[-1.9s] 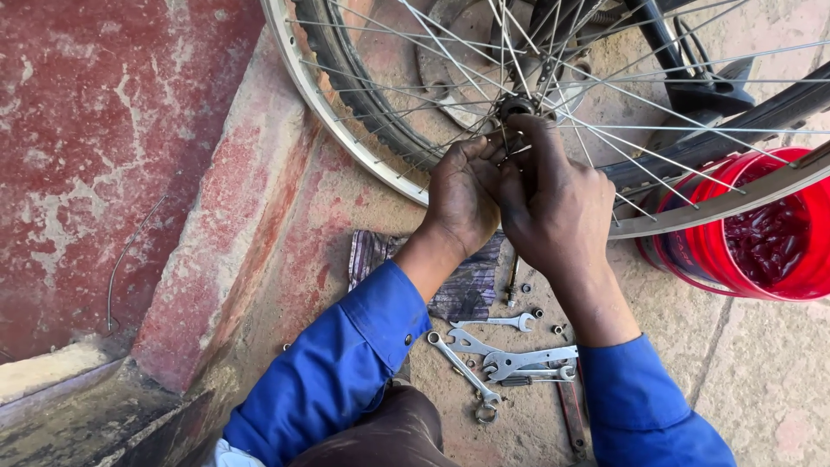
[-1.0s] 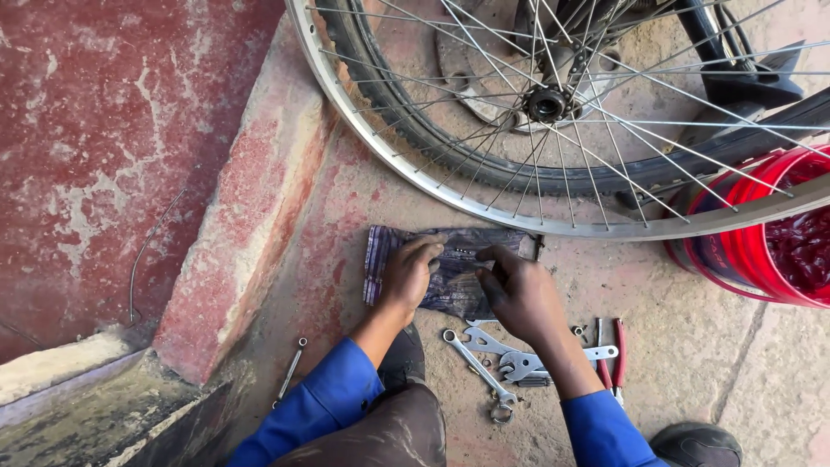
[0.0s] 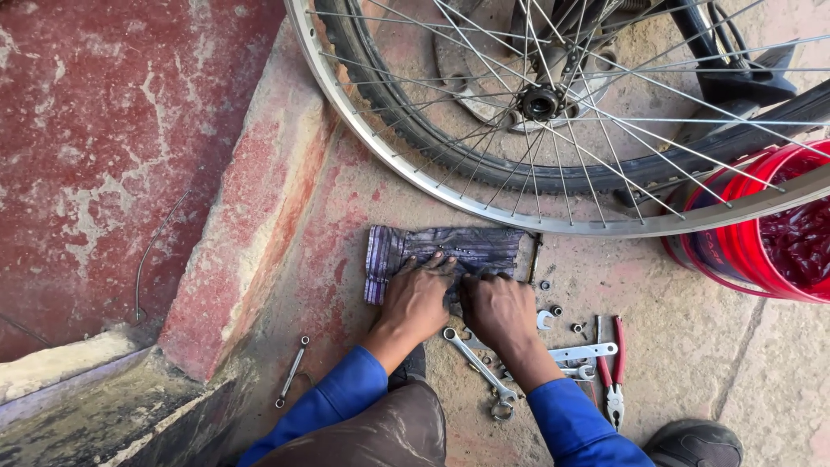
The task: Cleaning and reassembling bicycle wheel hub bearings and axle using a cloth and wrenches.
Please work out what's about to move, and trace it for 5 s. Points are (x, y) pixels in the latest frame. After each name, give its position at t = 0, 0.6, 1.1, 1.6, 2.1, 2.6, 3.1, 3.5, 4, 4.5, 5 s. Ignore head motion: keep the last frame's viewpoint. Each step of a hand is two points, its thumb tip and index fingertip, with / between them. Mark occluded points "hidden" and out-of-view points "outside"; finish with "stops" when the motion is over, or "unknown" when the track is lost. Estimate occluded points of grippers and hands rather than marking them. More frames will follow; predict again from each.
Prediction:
purple striped cloth: (449, 262) (443, 267) (445, 262) (470, 257) (452, 268) (453, 267) (475, 255) (457, 260) (459, 259) (460, 260) (450, 266)
left hand: (430, 298)/(441, 288) (382, 258)/(356, 246) (399, 249)/(382, 242) (444, 278)/(446, 276) (376, 243)/(372, 230) (369, 237)/(362, 235) (439, 254)/(434, 251) (434, 261)/(431, 254) (441, 268)/(442, 262) (439, 274)/(443, 270) (435, 265)/(441, 257)
right hand: (470, 294)/(468, 295) (479, 271)/(492, 282) (459, 294)/(472, 273) (452, 301)/(463, 250) (450, 303)/(462, 248) (447, 304)/(462, 248) (437, 304)/(431, 262) (462, 284)/(457, 269) (463, 291)/(461, 281) (462, 292)/(466, 291) (549, 287)/(551, 289)

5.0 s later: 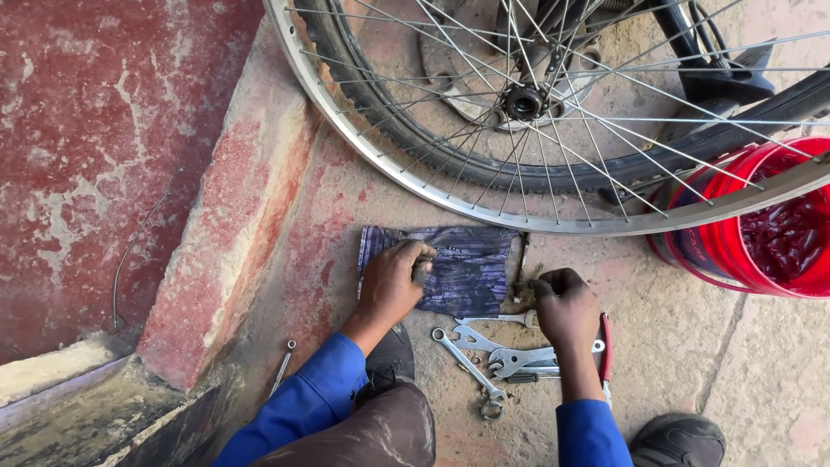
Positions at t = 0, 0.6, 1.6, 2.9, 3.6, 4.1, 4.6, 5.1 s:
threaded steel axle with cone nut: (521, 266) (528, 265) (440, 264) (426, 263) (448, 238) (438, 242) (461, 246) (442, 266)
left hand: (425, 265)/(431, 256) (421, 260)/(425, 249) (398, 253)/(398, 233) (387, 257)/(388, 232) (416, 254)/(416, 244) (441, 271)/(446, 262) (438, 277)/(451, 282) (423, 273)/(436, 256)
right hand: (540, 285)/(542, 286) (520, 302)/(532, 304) (485, 289)/(478, 288) (460, 285)/(457, 280) (467, 270)/(456, 265) (435, 279)/(430, 280) (470, 267)/(471, 257) (446, 275)/(446, 260)

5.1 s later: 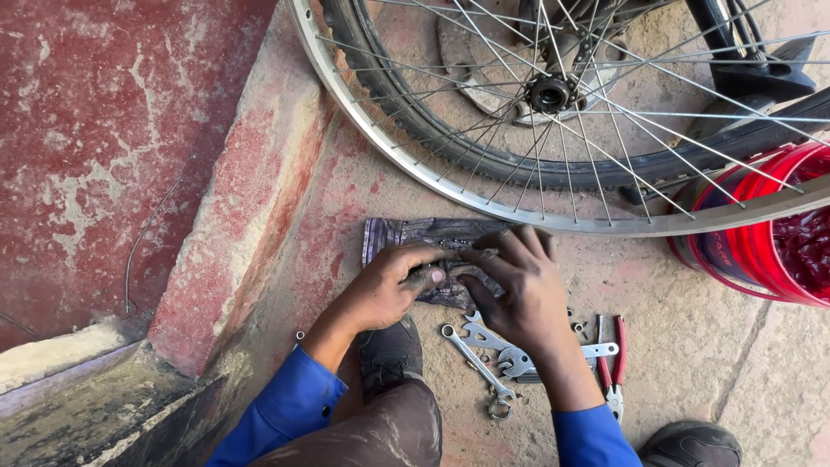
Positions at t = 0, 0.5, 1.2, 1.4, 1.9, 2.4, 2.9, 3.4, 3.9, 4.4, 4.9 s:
left hand: (439, 269)/(453, 252) (437, 278)/(450, 232) (447, 277)/(454, 247) (445, 278)/(455, 251) (443, 276)/(460, 249) (439, 275)/(460, 256) (448, 270)/(455, 263) (458, 270)/(467, 246) (442, 265)/(465, 252) (455, 270)/(458, 271) (447, 274)/(463, 262)
right hand: (463, 271)/(463, 256) (455, 271)/(456, 270) (458, 270)/(466, 274) (459, 270)/(467, 274) (461, 272)/(469, 279) (464, 272)/(471, 275) (468, 266)/(477, 271) (473, 263)/(481, 269) (474, 268)/(478, 269) (471, 273)/(479, 278) (476, 269)/(483, 277)

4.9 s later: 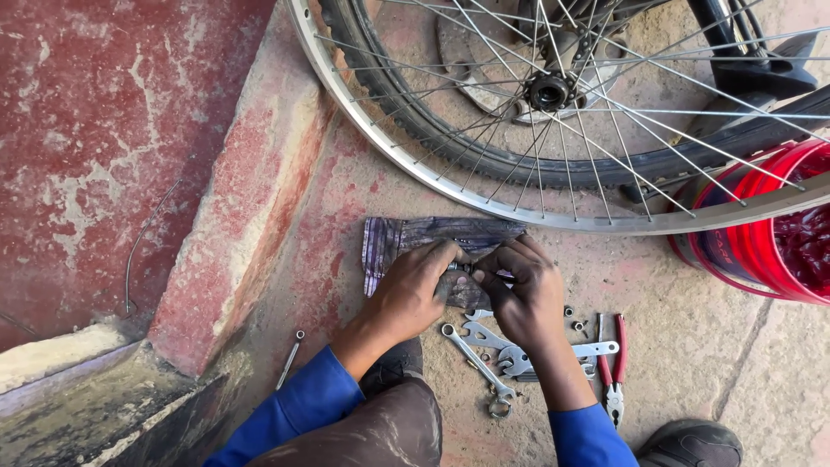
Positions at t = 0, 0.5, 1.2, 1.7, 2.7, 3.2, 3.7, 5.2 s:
purple striped cloth: (445, 235) (445, 235) (445, 235) (445, 235) (426, 267) (422, 264) (426, 263) (430, 265)
threaded steel axle with cone nut: (469, 269) (476, 265) (405, 219) (395, 211) stops
left hand: (446, 276)/(462, 264) (453, 272)/(453, 255) (384, 235)/(387, 233) (370, 229)/(369, 229) (376, 259)/(363, 261) (382, 261)/(392, 259) (392, 256)/(392, 256) (393, 251)/(386, 253)
right hand: (475, 271)/(481, 278) (513, 247)/(519, 235) (494, 289)/(496, 266) (471, 292)/(476, 276) (425, 277)/(430, 284) (396, 259)/(422, 278) (407, 270)/(428, 273) (428, 310)/(394, 276)

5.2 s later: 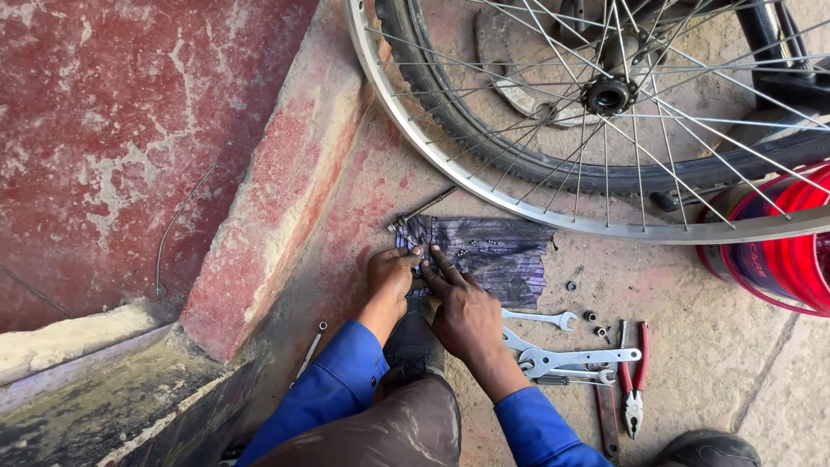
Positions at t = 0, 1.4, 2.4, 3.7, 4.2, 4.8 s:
threaded steel axle with cone nut: (423, 208) (435, 203) (441, 254) (430, 247) (436, 258) (435, 244)
left hand: (419, 247)/(411, 248) (405, 263)/(419, 257) (431, 272)/(434, 254) (435, 247)/(437, 255) (431, 254)/(432, 259) (438, 255)/(435, 262)
right hand: (455, 306)/(422, 270) (406, 243)/(411, 233) (462, 265)/(464, 258) (448, 264)/(452, 253) (443, 261)/(450, 262) (460, 247)/(453, 273)

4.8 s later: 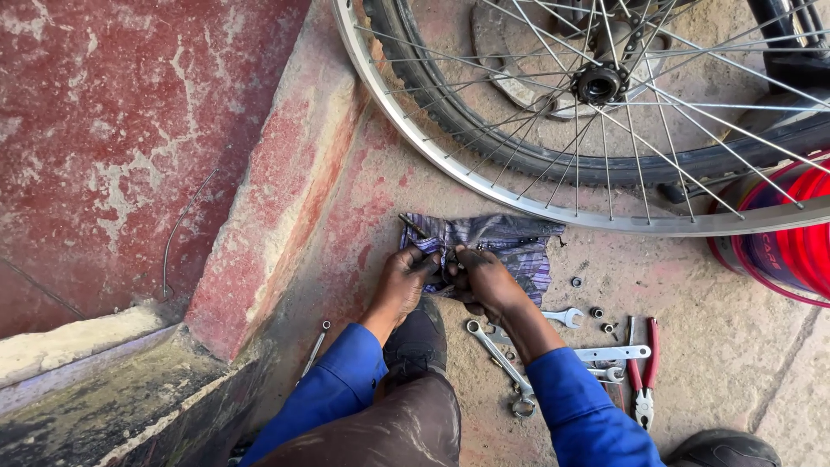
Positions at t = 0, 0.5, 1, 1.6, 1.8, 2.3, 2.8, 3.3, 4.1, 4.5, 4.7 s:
purple striped cloth: (480, 250) (476, 251) (485, 252) (485, 252) (485, 252) (485, 252) (485, 252) (485, 252) (499, 254) stops
threaded steel axle with cone nut: (437, 243) (458, 243) (416, 230) (376, 223) (381, 222) (377, 235) stops
left hand: (441, 253)/(438, 260) (399, 236)/(415, 226) (420, 219)/(429, 219) (384, 240)/(367, 227) (390, 237)/(376, 216) (494, 300)/(502, 287) (489, 301)/(500, 286) (488, 286)/(493, 261) (488, 264)/(496, 251) (484, 258)/(496, 237) (483, 261)/(497, 239)
right hand: (462, 245)/(456, 271) (480, 258)/(463, 278) (435, 268)/(442, 256) (575, 258)/(582, 253) (572, 255)/(576, 251) (571, 256)/(571, 256) (577, 260)/(578, 264) (549, 266)/(559, 263) (536, 267)/(550, 261) (546, 275)/(556, 274) (548, 278)/(553, 272)

